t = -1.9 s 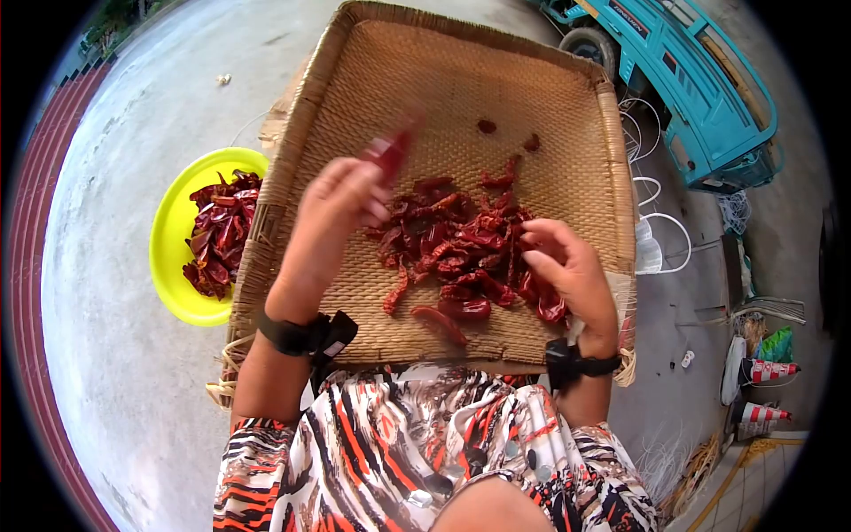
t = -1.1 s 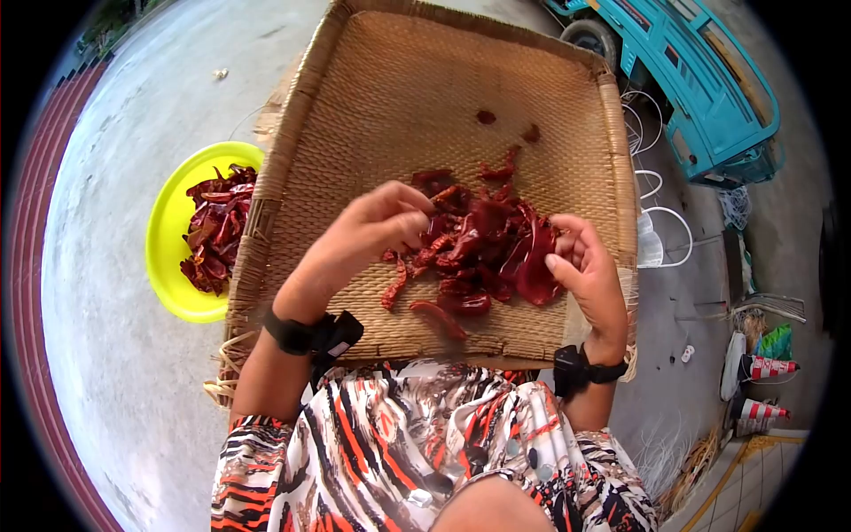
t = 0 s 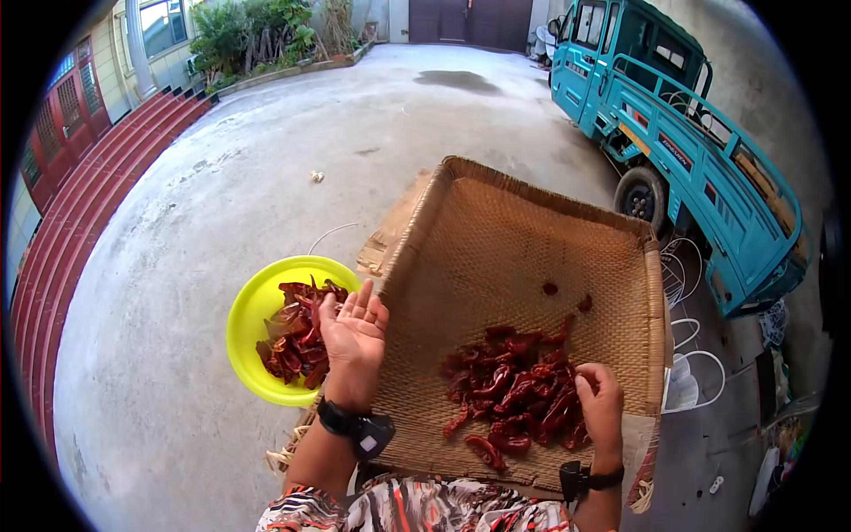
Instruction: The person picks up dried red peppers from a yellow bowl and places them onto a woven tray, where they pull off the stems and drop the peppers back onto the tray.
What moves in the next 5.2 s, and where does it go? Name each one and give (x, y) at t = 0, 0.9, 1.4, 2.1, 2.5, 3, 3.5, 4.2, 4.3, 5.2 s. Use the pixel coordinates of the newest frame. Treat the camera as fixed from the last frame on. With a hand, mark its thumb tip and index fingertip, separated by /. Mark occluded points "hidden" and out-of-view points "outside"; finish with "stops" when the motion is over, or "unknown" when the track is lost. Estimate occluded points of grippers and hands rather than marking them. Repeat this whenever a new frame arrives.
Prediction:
dried red pepper: hidden (518, 384) (527, 380) (428, 302) hidden hidden hidden hidden hidden hidden
left hand: (334, 290)/(355, 283) (486, 371)/(489, 366) (494, 383)/(495, 374) (409, 300)/(420, 310) (422, 307)/(426, 300) (477, 414)/(495, 398) (497, 390)/(494, 372) (337, 294)/(364, 292) (398, 298)/(406, 297) (385, 295)/(395, 297)
right hand: (580, 381)/(582, 369) (543, 401)/(545, 385) (542, 388)/(544, 376) (518, 389)/(519, 378) (543, 375)/(546, 365) (557, 377)/(559, 359) (523, 389)/(527, 377) (507, 377)/(494, 366) (507, 374)/(499, 362) (518, 356)/(518, 337)

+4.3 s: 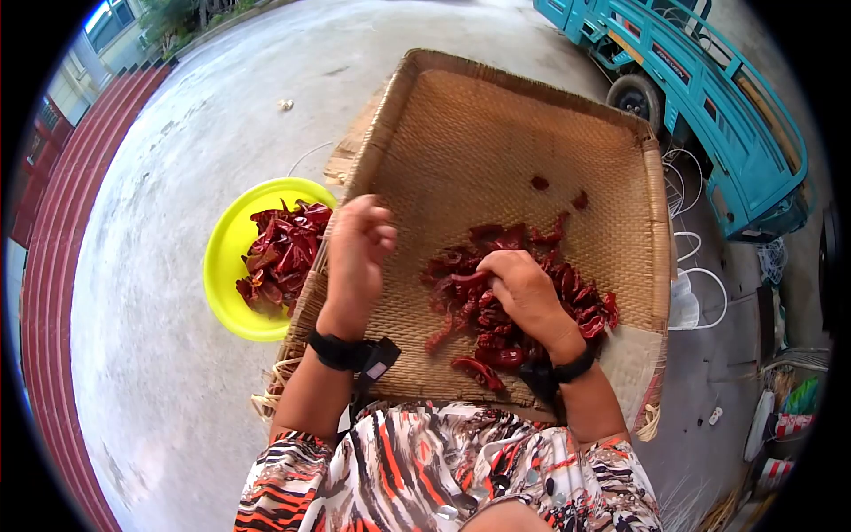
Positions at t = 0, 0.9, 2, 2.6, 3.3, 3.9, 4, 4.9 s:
dried red pepper: hidden hidden hidden (570, 281) (386, 200) hidden hidden hidden
dried red pepper: hidden hidden hidden hidden hidden (590, 324) (592, 307) (463, 247)
left hand: (360, 200)/(372, 199) (347, 200)/(360, 202) (347, 200)/(364, 195) (473, 275)/(478, 266) (358, 203)/(365, 204) (440, 238)/(445, 231) (463, 259)/(468, 253) (453, 244)/(436, 225)
right hand: (496, 278)/(486, 266) (509, 259)/(507, 236) (611, 304)/(615, 289) (570, 291)/(576, 261) (561, 288)/(561, 263) (592, 338)/(593, 314) (594, 320)/(595, 301) (488, 279)/(493, 245)

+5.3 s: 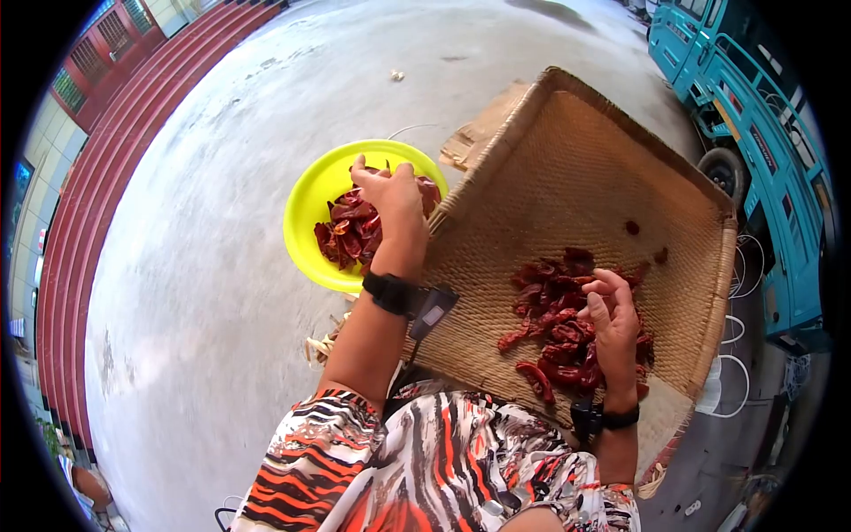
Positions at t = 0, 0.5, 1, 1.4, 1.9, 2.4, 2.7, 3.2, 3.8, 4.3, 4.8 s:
dark red pepper piece: (578, 257) (578, 257) (578, 257) (578, 257) (578, 257) (590, 242) (456, 120) hidden hidden hidden hidden
left hand: (406, 166)/(366, 157) (458, 174)/(453, 184) (446, 201)/(464, 200) (455, 209)/(464, 212) (550, 258)/(557, 240) (580, 245)/(578, 240) (467, 131)/(470, 132) (565, 285)/(574, 266) (537, 293)/(551, 285) (548, 256)/(550, 247) (493, 174)/(504, 172)
right hand: (595, 293)/(596, 272) (577, 301)/(573, 288) (572, 306)/(569, 292) (562, 313)/(558, 300) (628, 291)/(627, 282) (620, 294)/(621, 284) (632, 295)/(634, 284) (639, 251)/(655, 230) (580, 306)/(586, 284) (590, 254)/(601, 233) (606, 290)/(604, 281)

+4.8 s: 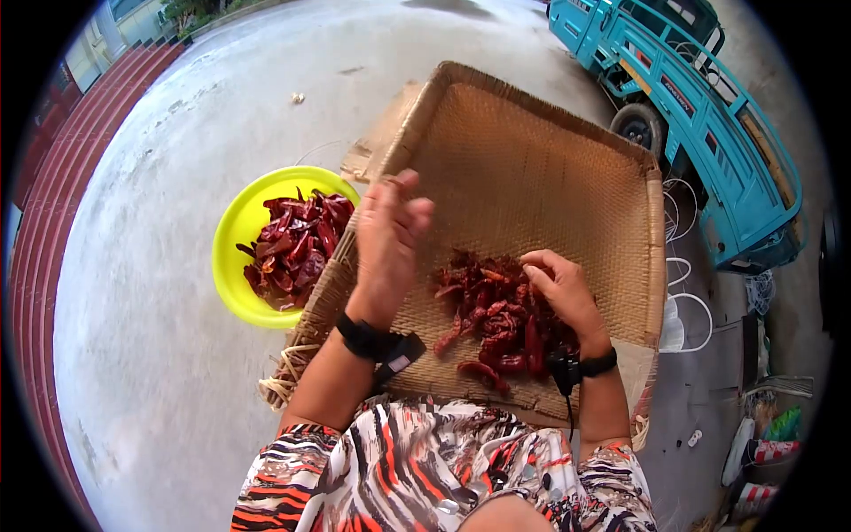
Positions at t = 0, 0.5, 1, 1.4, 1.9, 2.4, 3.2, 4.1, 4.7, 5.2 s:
long pointed red pepper: (535, 346) (535, 346) (535, 346) (535, 346) (535, 346) (535, 346) (526, 291) hidden hidden hidden
small orange-red pepper: (495, 275) (491, 277) (497, 273) (455, 196) hidden hidden hidden hidden hidden hidden
small dried red pepper: hidden hidden hidden hidden (519, 278) (496, 232) hidden hidden hidden hidden
thin dried red pepper: hidden hidden hidden hidden hidden hidden hidden (541, 292) (515, 283) (319, 185)
left hand: (387, 184)/(399, 179) (446, 216)/(447, 212) (485, 254)/(489, 262) (435, 199)/(450, 199) (456, 212)/(454, 207) (481, 236)/(484, 234) (503, 264)/(499, 255) (340, 184)/(357, 182) (510, 288)/(510, 280) (305, 181)/(336, 164)
right hand: (530, 270)/(526, 261) (507, 286)/(508, 274) (512, 281)/(510, 274) (527, 275)/(524, 270) (530, 273)/(525, 265) (542, 269)/(537, 263) (531, 299)/(537, 282) (543, 301)/(540, 283) (525, 286)/(522, 287) (531, 327)/(540, 322)

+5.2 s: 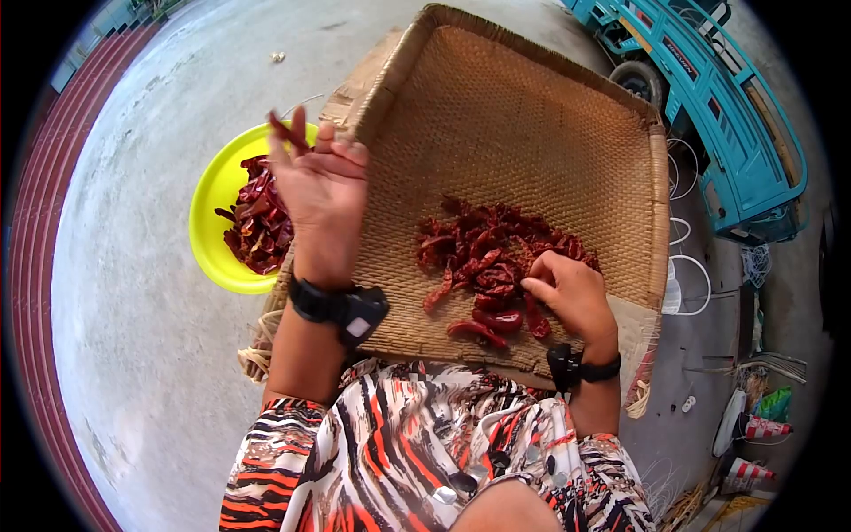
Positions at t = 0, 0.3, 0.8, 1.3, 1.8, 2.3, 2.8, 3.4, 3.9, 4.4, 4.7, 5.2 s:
pale orange dried pepper: hidden hidden hidden (537, 259) (530, 217) (399, 113) hidden hidden hidden hidden hidden hidden
wide flat red pepper: hidden hidden hidden hidden hidden hidden (586, 313) (540, 248) (499, 228) (250, 142) hidden hidden
left hand: (272, 130)/(307, 109) (382, 128)/(403, 131) (505, 228)/(501, 230) (301, 130)/(276, 125) (500, 250)/(501, 231) (399, 129)/(413, 132) (254, 155)/(273, 145) (487, 215)/(486, 204) (490, 198)/(491, 221) (239, 152)/(267, 141) (303, 135)/(312, 129) (471, 192)/(478, 191)
right hand: (531, 283)/(541, 277) (534, 271)/(540, 263) (518, 252)/(517, 246) (527, 266)/(535, 250) (520, 229)/(523, 225) (562, 256)/(563, 245) (601, 320)/(604, 305) (554, 276)/(563, 264) (510, 251)/(515, 238) (597, 273)/(607, 263) (579, 277)/(593, 266) (570, 256)/(581, 250)

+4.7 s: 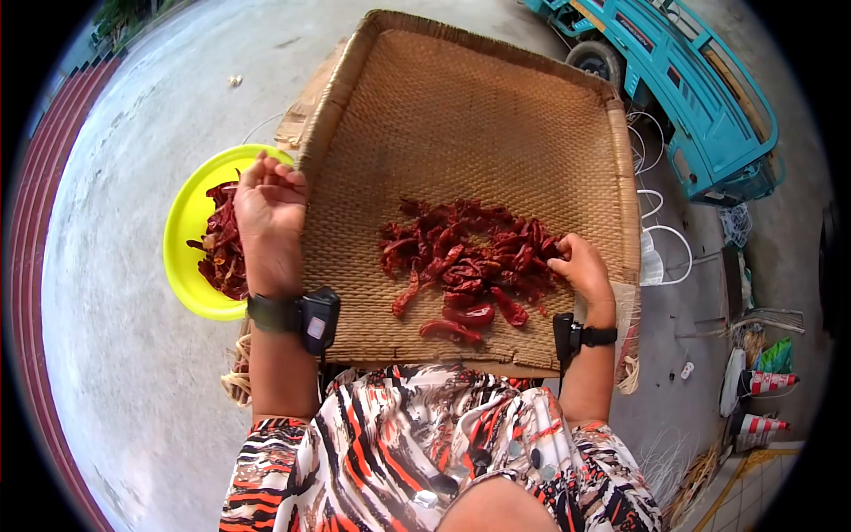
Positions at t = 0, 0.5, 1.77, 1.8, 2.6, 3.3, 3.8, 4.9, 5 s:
curved dried red pepper: (451, 329) (451, 329) (451, 329) (451, 329) (451, 329) (446, 327) (465, 262) hidden hidden
plump glossy red pepper: (469, 314) (469, 314) (469, 314) (469, 314) (469, 314) (469, 314) (469, 314) (482, 273) (481, 256)
dried red pepper: hidden hidden (491, 241) (488, 242) (236, 149) hidden hidden hidden hidden
left hand: (255, 159)/(263, 151) (419, 193)/(428, 191) (360, 162)/(381, 135) (400, 178)/(411, 151) (236, 159)/(237, 158) (379, 166)/(384, 157) (448, 237)/(448, 223) (409, 180)/(413, 170) (456, 228)/(455, 213)
right hand: (550, 262)/(562, 249) (535, 242)/(546, 234) (501, 216)/(490, 233) (500, 216)/(486, 236) (551, 209)/(534, 221) (467, 340)/(470, 306) (473, 282)/(477, 271) (487, 293)/(494, 263) (485, 280)/(496, 248)

